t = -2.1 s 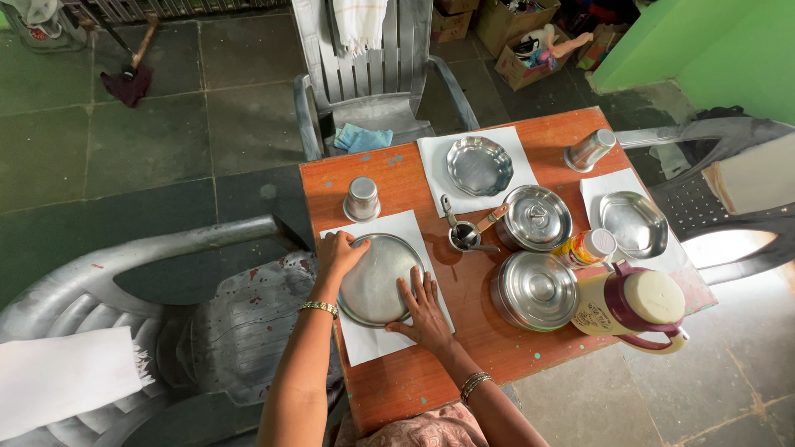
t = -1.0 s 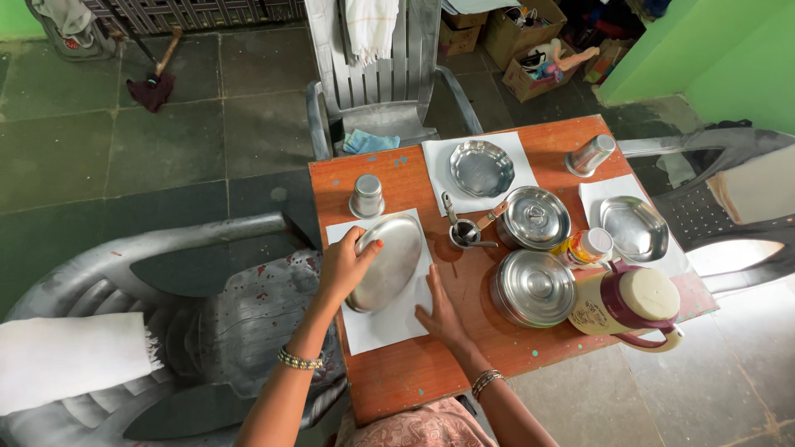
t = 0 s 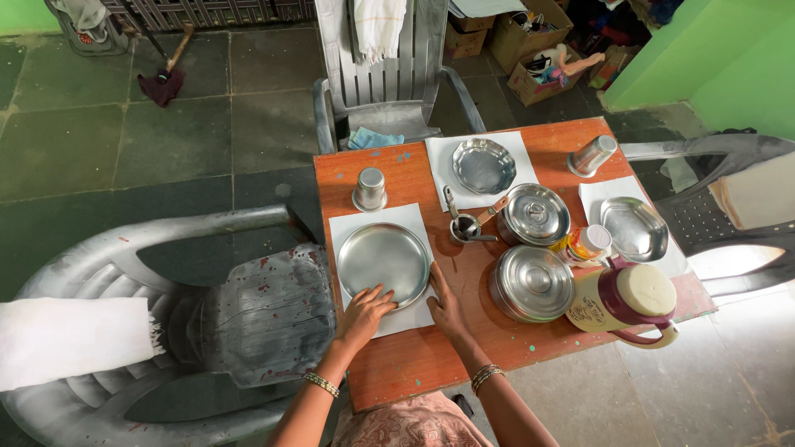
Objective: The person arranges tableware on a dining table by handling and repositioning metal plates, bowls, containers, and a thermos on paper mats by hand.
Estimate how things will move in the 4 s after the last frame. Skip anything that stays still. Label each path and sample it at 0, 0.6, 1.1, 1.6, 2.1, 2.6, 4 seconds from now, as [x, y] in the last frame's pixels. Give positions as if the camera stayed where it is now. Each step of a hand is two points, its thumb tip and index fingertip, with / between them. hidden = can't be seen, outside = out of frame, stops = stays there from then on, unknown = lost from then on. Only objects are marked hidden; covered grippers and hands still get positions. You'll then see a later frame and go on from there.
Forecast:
left hand: [379, 308]/[393, 305] [397, 304]/[386, 277] [393, 301]/[389, 271] [392, 301]/[388, 271] [398, 293]/[384, 267] [426, 270]/[421, 251] [556, 313]/[535, 271]
right hand: [432, 301]/[435, 262] [411, 301]/[421, 268] [404, 308]/[409, 282] [403, 308]/[408, 283] [403, 295]/[418, 268] [441, 279]/[429, 257] [620, 317]/[633, 292]

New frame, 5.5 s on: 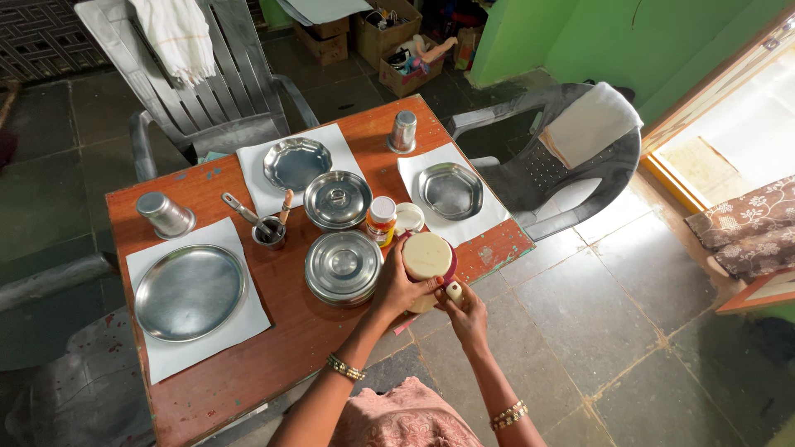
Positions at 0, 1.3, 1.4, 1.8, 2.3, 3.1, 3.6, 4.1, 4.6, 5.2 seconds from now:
cream and maroon thermos jug: [425, 268] [320, 327] [306, 327] [277, 305] [268, 283] stops
left hand: [442, 280]/[408, 235] [342, 329]/[281, 297] [327, 330]/[269, 298] [293, 314]/[250, 274] [281, 292]/[251, 247] [281, 292]/[238, 256] [306, 283]/[257, 257] [366, 302]/[335, 268] [357, 326]/[346, 290] [356, 328]/[355, 295]
right hand: [440, 291]/[445, 279] [346, 347]/[352, 344] [333, 346]/[338, 342] [308, 325]/[308, 321] [292, 309]/[292, 298] [295, 315]/[296, 288] [358, 293]/[359, 278] [382, 286]/[387, 270] [356, 296]/[362, 268] [360, 296]/[367, 270]

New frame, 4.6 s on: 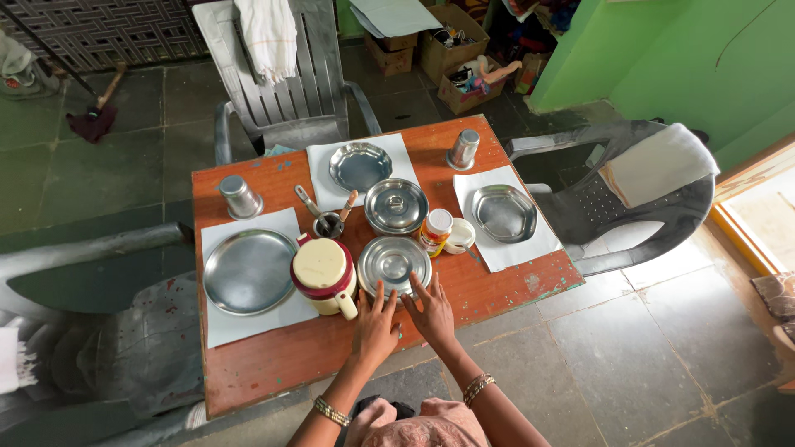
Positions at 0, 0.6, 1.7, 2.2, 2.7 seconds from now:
left hand: [398, 327]/[393, 290] [397, 329]/[400, 296] [421, 294]/[411, 297] [506, 294]/[497, 261] [538, 292]/[531, 256]
right hand: [402, 297]/[411, 271] [407, 298]/[417, 274] [474, 298]/[473, 285] [544, 294]/[553, 266] [565, 292]/[577, 267]

